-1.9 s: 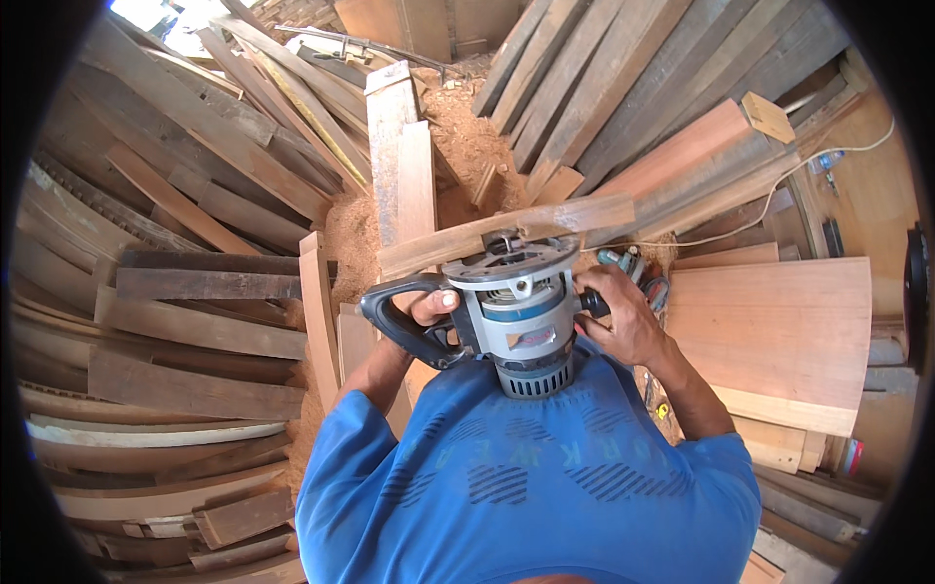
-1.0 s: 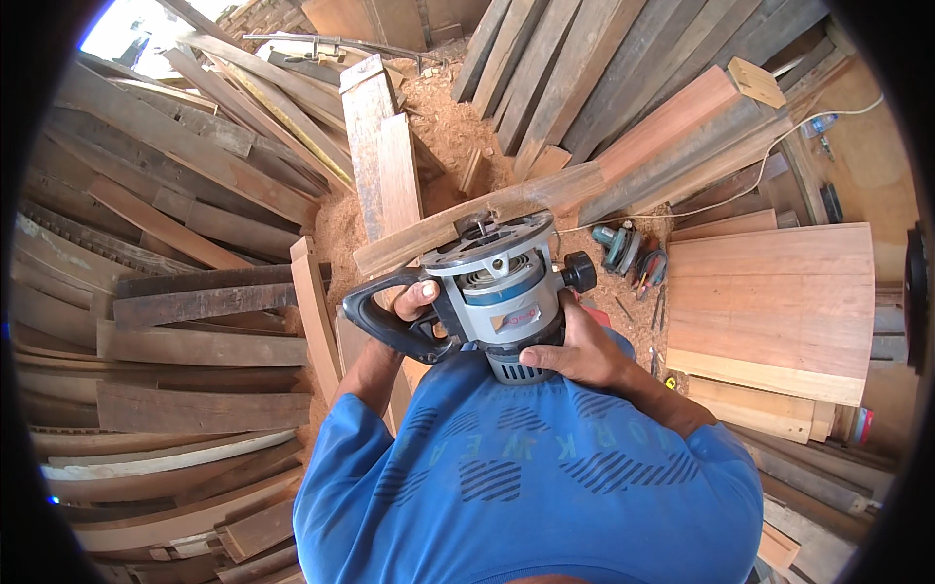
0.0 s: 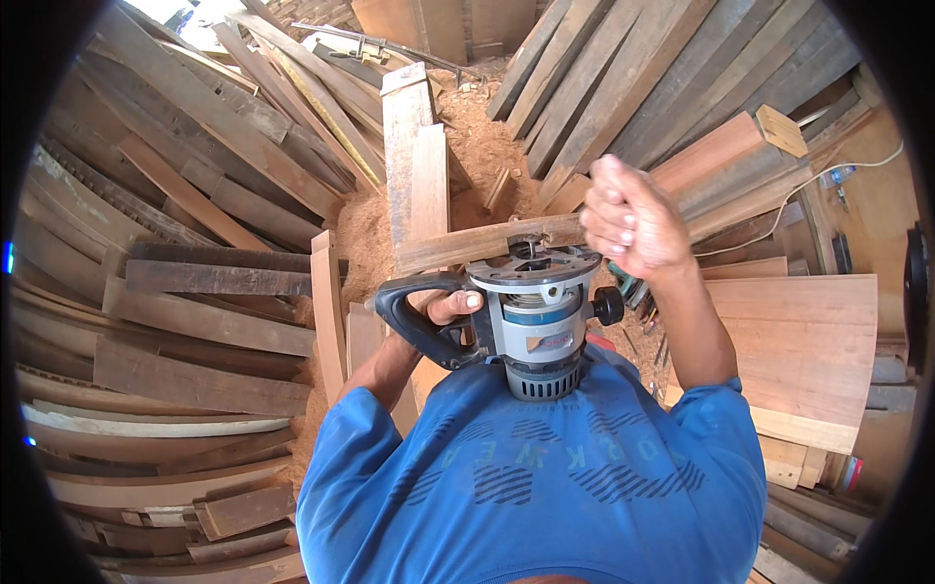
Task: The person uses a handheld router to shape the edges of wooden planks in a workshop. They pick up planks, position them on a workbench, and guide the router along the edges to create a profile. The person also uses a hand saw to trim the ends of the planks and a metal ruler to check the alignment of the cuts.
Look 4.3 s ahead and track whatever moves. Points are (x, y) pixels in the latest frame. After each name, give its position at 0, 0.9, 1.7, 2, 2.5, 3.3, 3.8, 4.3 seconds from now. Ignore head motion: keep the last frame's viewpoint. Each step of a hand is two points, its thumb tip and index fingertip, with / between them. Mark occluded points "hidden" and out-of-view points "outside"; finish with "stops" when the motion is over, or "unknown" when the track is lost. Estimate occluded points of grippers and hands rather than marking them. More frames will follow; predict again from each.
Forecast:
grey handheld router with wooden fence: (535, 314) (534, 315) (538, 312) (539, 311) (539, 306) (551, 309) (561, 313) (556, 300)
left hand: (473, 268)/(494, 270) (476, 271)/(496, 280) (485, 267)/(505, 280) (482, 265)/(502, 282) (480, 268)/(500, 287) (491, 272)/(509, 295) (509, 286)/(520, 308) (511, 287)/(539, 276)
right hand: (613, 156)/(624, 199) (609, 317)/(595, 287) (569, 371)/(548, 317) (658, 286)/(654, 293) (672, 237)/(674, 259) (609, 316)/(604, 277) (612, 317)/(610, 289) (606, 316)/(611, 286)

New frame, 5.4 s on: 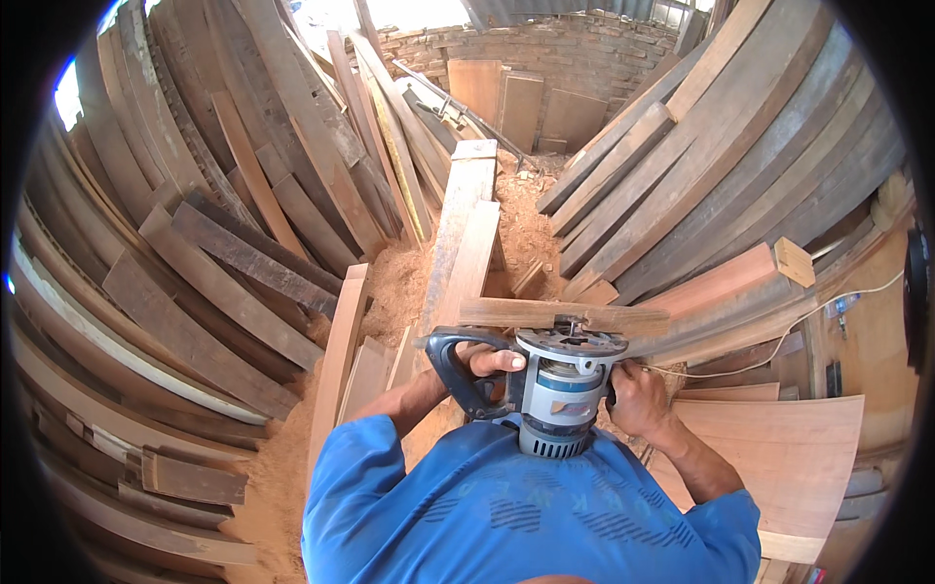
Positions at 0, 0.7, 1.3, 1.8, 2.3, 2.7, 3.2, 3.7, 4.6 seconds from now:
grey handheld router with wooden fence: (564, 383) (567, 382) (555, 351) (586, 352) (585, 367) (572, 376) (549, 388) (567, 288) (549, 265)
light wooden plank with tenon ends: (472, 263) (472, 263) (472, 263) (472, 263) (472, 263) (472, 263) (472, 263) (470, 285) (480, 235)
left hand: (517, 341)/(544, 338) (516, 333)/(543, 331) (522, 325)/(541, 330) (548, 361)/(561, 357) (595, 412)/(602, 420) (560, 384)/(539, 360) (564, 382)/(550, 356) (458, 348)/(423, 326) (492, 272)/(465, 249)
right hand: (615, 392)/(617, 379) (605, 398)/(614, 384) (620, 375)/(620, 360) (567, 391)/(565, 383) (591, 377)/(593, 375) (571, 402)/(575, 392) (555, 416)/(557, 410) (579, 323)/(581, 316) (553, 310)/(557, 301)

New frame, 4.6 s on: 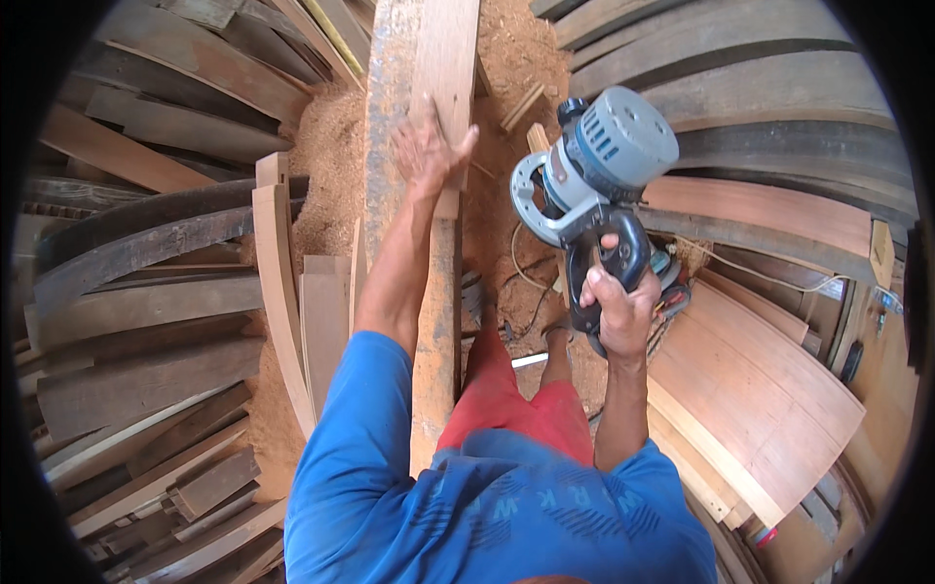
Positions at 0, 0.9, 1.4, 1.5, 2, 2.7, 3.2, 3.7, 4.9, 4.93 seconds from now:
grey handheld router with wooden fence: (593, 168) (558, 158) (503, 207) (502, 204) (503, 141) (499, 89) (498, 38) outside outside outside
light wooden plank with tenon ends: (444, 88) (457, 85) (428, 78) (426, 77) (418, 67) (422, 43) (414, 30) (418, 23) outside outside
left hand: (473, 134)/(421, 99) (432, 120)/(427, 108) (429, 124)/(426, 110) (426, 123)/(424, 109) (421, 123)/(426, 111) (430, 125)/(426, 115) (429, 117)/(423, 122) (433, 118)/(427, 125) (435, 129)/(429, 137) (435, 130)/(429, 138)
right hand: (598, 273)/(605, 245) (550, 273)/(561, 250) (459, 293)/(471, 288) (457, 290)/(468, 286) (463, 236)/(472, 230) (465, 185)/(474, 178) (471, 128)/(480, 118) (473, 74)/(479, 65) outside outside

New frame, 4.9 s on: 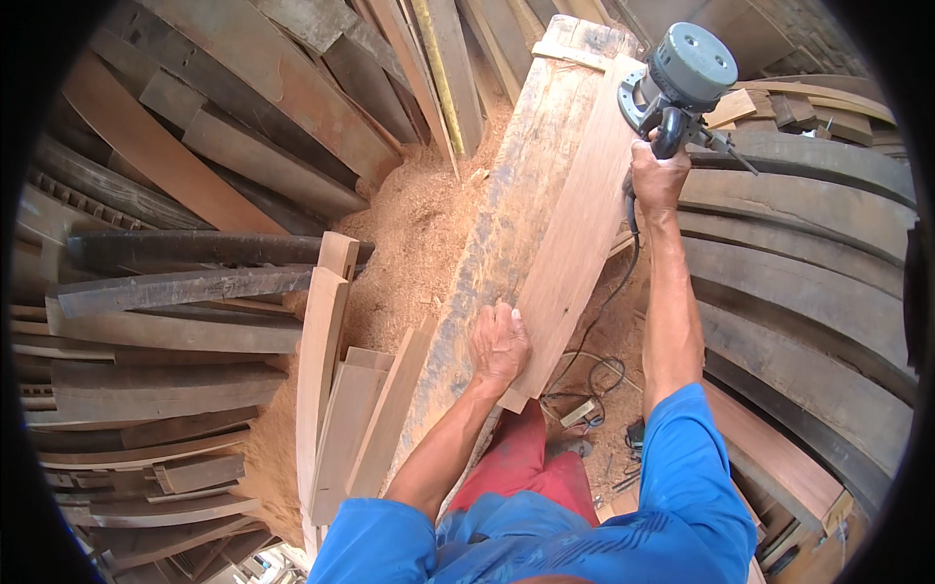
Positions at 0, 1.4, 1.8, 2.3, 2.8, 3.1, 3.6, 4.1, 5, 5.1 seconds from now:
grey handheld router with wooden fence: (679, 79) (626, 410) (629, 413) (642, 387) (632, 413) (630, 406) (655, 385) (634, 407) (543, 413) (546, 406)
light wooden plank with tenon ends: (580, 226) (567, 213) (547, 215) (542, 226) (511, 249) (508, 257) (563, 237) (549, 251) (561, 255) (562, 256)
left hand: (517, 315)/(508, 318) (573, 283)/(547, 206) (536, 265)/(519, 207) (463, 250)/(490, 220) (544, 231)/(473, 204) (532, 284)/(505, 219) (592, 225)/(566, 173) (496, 306)/(495, 278) (509, 309)/(513, 285) (510, 310)/(514, 287)
right hand: (641, 141)/(648, 136) (620, 421)/(621, 425) (622, 430)/(627, 428) (638, 413)/(643, 407) (628, 434)/(633, 430) (627, 429)/(632, 425) (638, 441)/(646, 429) (588, 482)/(603, 466) (477, 461)/(487, 460) (482, 455)/(492, 456)

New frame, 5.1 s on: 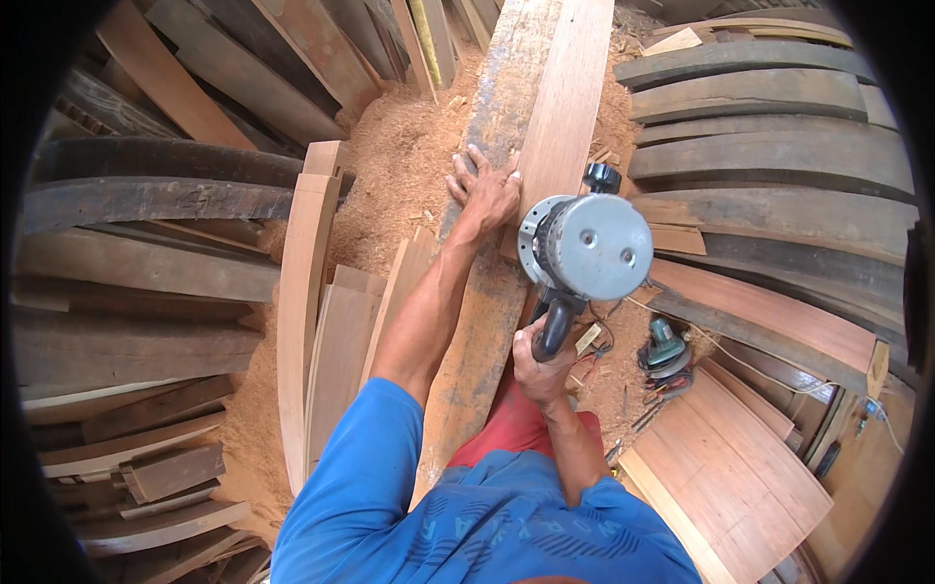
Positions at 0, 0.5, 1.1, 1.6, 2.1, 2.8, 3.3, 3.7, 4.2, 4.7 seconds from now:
grey handheld router with wooden fence: (586, 248) (606, 168) (619, 104) (625, 53) outside outside (675, 21) (638, 168) (607, 210) (605, 216)
light wooden plank with tenon ends: (562, 117) (564, 103) (558, 110) (557, 116) (565, 112) (570, 103) (565, 108) (540, 111) (515, 122) (520, 116)
left hand: (519, 175)/(517, 161) (500, 157)/(471, 136) (521, 167)/(512, 158) (520, 174)/(510, 163) (519, 179)/(509, 167) (521, 188)/(511, 175) (509, 192)/(500, 177) (499, 182)/(489, 174) (497, 175)/(482, 176) (487, 174)/(476, 170)
right hand: (523, 333)/(535, 331) (548, 264)/(561, 254) (569, 194)/(580, 183) (582, 131)/(591, 124) (599, 60)/(605, 55) outside (676, 37)/(674, 39) (641, 175)/(641, 182) (610, 231)/(608, 232) (607, 256)/(611, 261)

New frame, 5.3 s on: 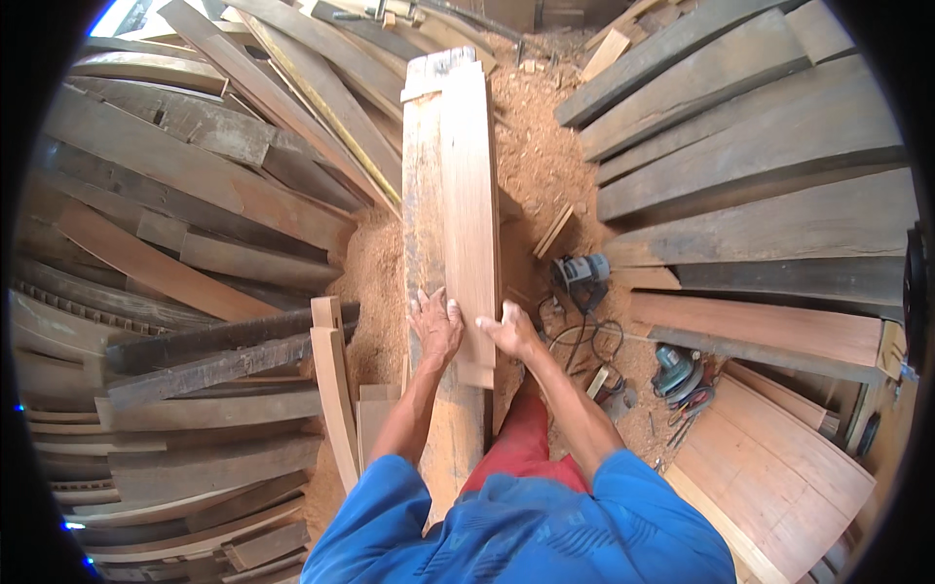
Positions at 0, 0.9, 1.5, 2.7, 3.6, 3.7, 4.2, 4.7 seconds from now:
light wooden plank with tenon ends: (470, 226) (663, 335) (657, 569) outside (561, 547) (576, 529) (611, 398) (500, 333)
left hand: (453, 299)/(436, 288) (614, 473)/(640, 381) (581, 564)/(635, 522) outside/(571, 573) (527, 568)/(594, 520) (540, 555)/(607, 501) (674, 369)/(691, 344) (659, 194)/(657, 228)
right hand: (480, 325)/(503, 310) (592, 452)/(609, 440) outside outside outside (647, 564)/(653, 558) (581, 486)/(579, 488) (570, 457)/(567, 464)

